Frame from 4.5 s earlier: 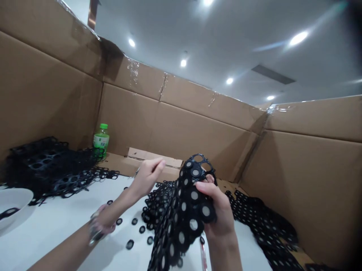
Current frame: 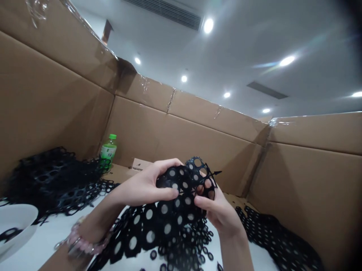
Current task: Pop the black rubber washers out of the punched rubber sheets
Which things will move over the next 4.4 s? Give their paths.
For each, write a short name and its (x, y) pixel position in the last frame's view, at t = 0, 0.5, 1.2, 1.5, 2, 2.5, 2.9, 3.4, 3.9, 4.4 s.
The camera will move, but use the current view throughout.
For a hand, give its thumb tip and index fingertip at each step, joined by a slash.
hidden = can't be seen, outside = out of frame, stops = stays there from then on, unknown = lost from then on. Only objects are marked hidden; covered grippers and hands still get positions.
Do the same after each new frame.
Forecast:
black punched rubber sheet: (173, 203) (195, 205) (213, 188) (210, 185) (200, 193) (201, 192) (197, 198) (188, 193) (181, 196) (185, 222)
left hand: (180, 192)/(189, 171) (199, 184)/(186, 195) (184, 208)/(182, 212) (192, 185)/(188, 190) (200, 186)/(187, 194) (198, 183)/(199, 193) (189, 170)/(187, 179) (188, 179)/(192, 173) (178, 184)/(188, 175) (196, 188)/(185, 182)
right hand: (197, 198)/(198, 180) (199, 183)/(204, 179) (221, 177)/(228, 182) (218, 179)/(221, 178) (200, 181)/(206, 175) (202, 182)/(206, 177) (213, 182)/(217, 176) (205, 188)/(202, 180) (206, 179)/(197, 181) (193, 189)/(194, 189)

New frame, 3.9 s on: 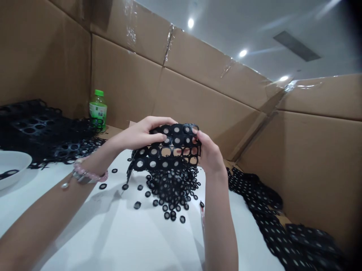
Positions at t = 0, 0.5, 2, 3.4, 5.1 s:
black punched rubber sheet: (169, 148) (169, 168) (169, 161) (179, 166) (195, 170)
left hand: (167, 137)/(179, 130) (185, 139)/(173, 134) (171, 123)/(176, 126) (172, 131)/(166, 140) unknown
right hand: (198, 131)/(187, 135) (181, 140)/(183, 141) (182, 140)/(179, 156) (187, 144)/(178, 145) (197, 133)/(210, 144)

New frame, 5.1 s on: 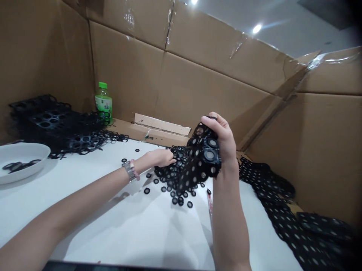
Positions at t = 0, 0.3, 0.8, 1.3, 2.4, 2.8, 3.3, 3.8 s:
black punched rubber sheet: (201, 157) (196, 159) (175, 151) (187, 144) (175, 150) (180, 146) (202, 143) (192, 152)
black rubber washer: hidden hidden (177, 119) (166, 114) hidden hidden hidden hidden
right hand: (202, 118)/(217, 130) (189, 122)/(204, 132) (189, 133)/(183, 125) (203, 123)/(205, 131) (186, 130)/(183, 135) (189, 130)/(188, 136) (211, 116)/(210, 125) (193, 128)/(196, 142)

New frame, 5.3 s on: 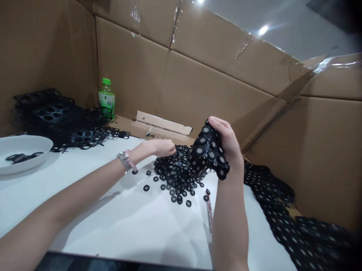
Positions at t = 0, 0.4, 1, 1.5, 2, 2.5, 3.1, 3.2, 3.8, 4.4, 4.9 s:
black punched rubber sheet: (208, 151) (201, 153) (190, 151) (180, 147) (210, 140) (214, 149) (191, 150) (182, 149) (213, 135) (220, 150) (189, 156)
black rubber washer: hidden hidden (189, 122) (177, 118) (176, 134) hidden hidden hidden hidden hidden hidden
black rubber washer: hidden hidden hidden hidden hidden hidden (188, 126) (183, 121) (169, 129) hidden hidden
right hand: (208, 118)/(216, 131) (199, 124)/(215, 133) (193, 130)/(193, 134) (191, 134)/(182, 129) (219, 127)/(215, 127) (213, 121)/(222, 132) (192, 127)/(188, 136) (191, 132)/(184, 129) (227, 122)/(221, 110) (218, 116)/(220, 130) (190, 128)/(182, 135)

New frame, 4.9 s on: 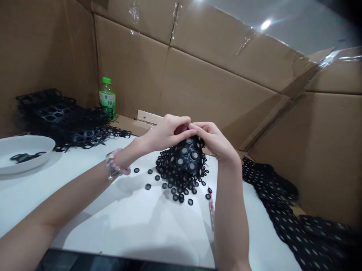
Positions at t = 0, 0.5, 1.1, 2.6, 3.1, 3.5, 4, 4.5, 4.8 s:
black punched rubber sheet: (189, 154) (174, 145) (226, 148) (185, 148) (218, 148) (202, 162) (189, 153) (186, 157) (185, 156)
left hand: (196, 132)/(184, 136) (178, 105)/(170, 114) (185, 151)/(177, 156) (164, 97)/(154, 106) (177, 149)/(170, 154) (197, 131)/(192, 139) (194, 120)/(189, 130) (194, 119)/(190, 123) (196, 119)/(192, 124)
right hand: (190, 126)/(182, 133) (197, 125)/(188, 120) (231, 114)/(234, 117) (203, 122)/(202, 117) (218, 119)/(210, 120) (200, 138)/(193, 123) (202, 123)/(201, 130) (194, 122)/(196, 132) (199, 123)/(198, 133)

